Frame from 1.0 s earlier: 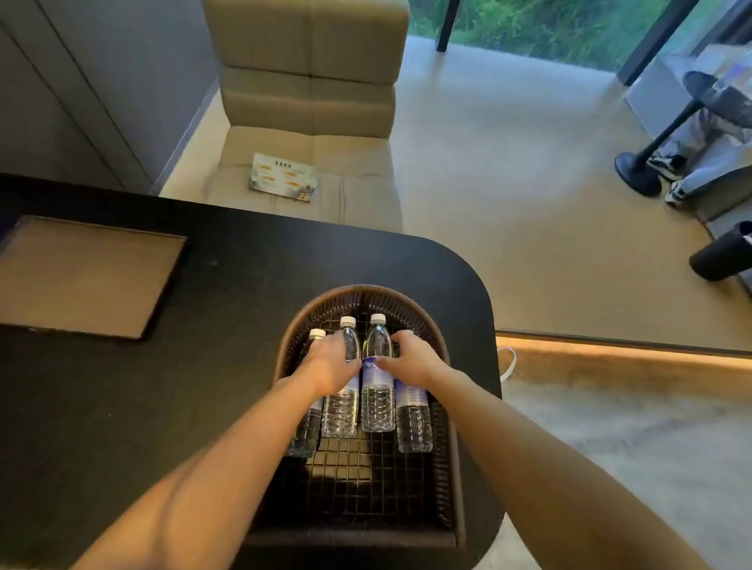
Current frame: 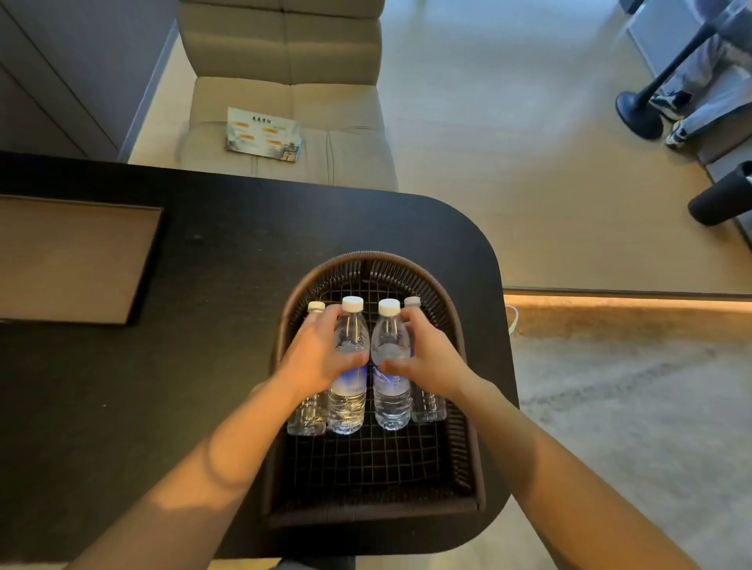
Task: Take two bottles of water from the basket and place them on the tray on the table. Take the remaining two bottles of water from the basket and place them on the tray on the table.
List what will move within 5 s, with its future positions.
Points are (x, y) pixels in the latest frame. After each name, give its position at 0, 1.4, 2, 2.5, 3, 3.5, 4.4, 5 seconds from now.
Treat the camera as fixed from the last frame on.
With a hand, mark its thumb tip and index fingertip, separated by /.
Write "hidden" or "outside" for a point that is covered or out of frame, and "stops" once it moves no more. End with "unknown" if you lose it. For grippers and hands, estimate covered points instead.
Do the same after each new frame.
clear water bottle with blue label: (349, 368) (34, 356) outside outside outside outside outside outside
clear water bottle with blue label: (391, 367) (136, 339) (36, 258) (11, 215) (0, 184) outside stops
left hand: (366, 358)/(351, 316) outside outside outside outside outside outside (220, 418)/(221, 405)
right hand: (381, 365)/(392, 324) (40, 392)/(64, 306) outside outside outside outside (50, 307)/(84, 283) (286, 415)/(314, 395)

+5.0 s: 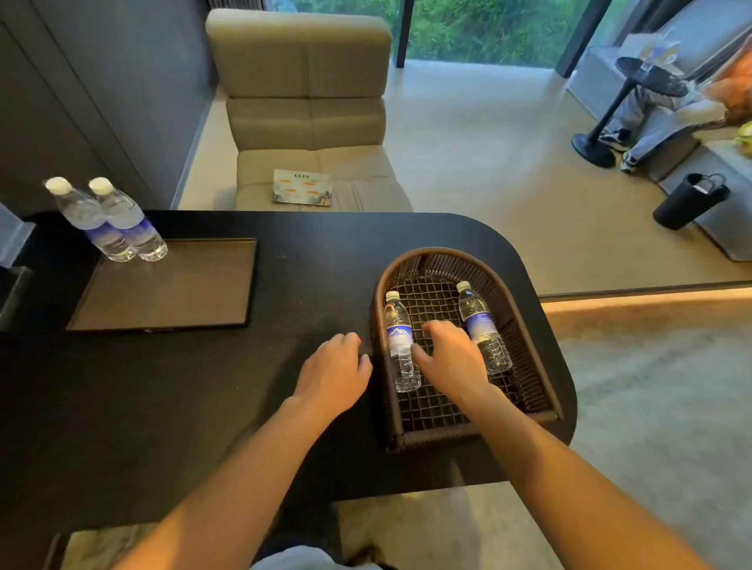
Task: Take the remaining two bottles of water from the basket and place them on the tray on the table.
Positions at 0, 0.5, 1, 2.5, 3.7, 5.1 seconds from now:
clear water bottle with blue label: (401, 342) (397, 336) (417, 349) (433, 347) (104, 298) (96, 247)
clear water bottle with blue label: (482, 328) (478, 330) (459, 345) (470, 347) (200, 293) (164, 258)
left hand: (366, 352)/(361, 347) (433, 333)/(402, 309) (430, 323)/(401, 302) (455, 351)/(438, 312) (95, 298)/(63, 269) (81, 248)/(56, 224)
right hand: (412, 346)/(424, 335) (461, 333)/(475, 326) (452, 320)/(470, 312) (462, 357)/(482, 321) (138, 298)/(156, 259) (95, 254)/(118, 225)

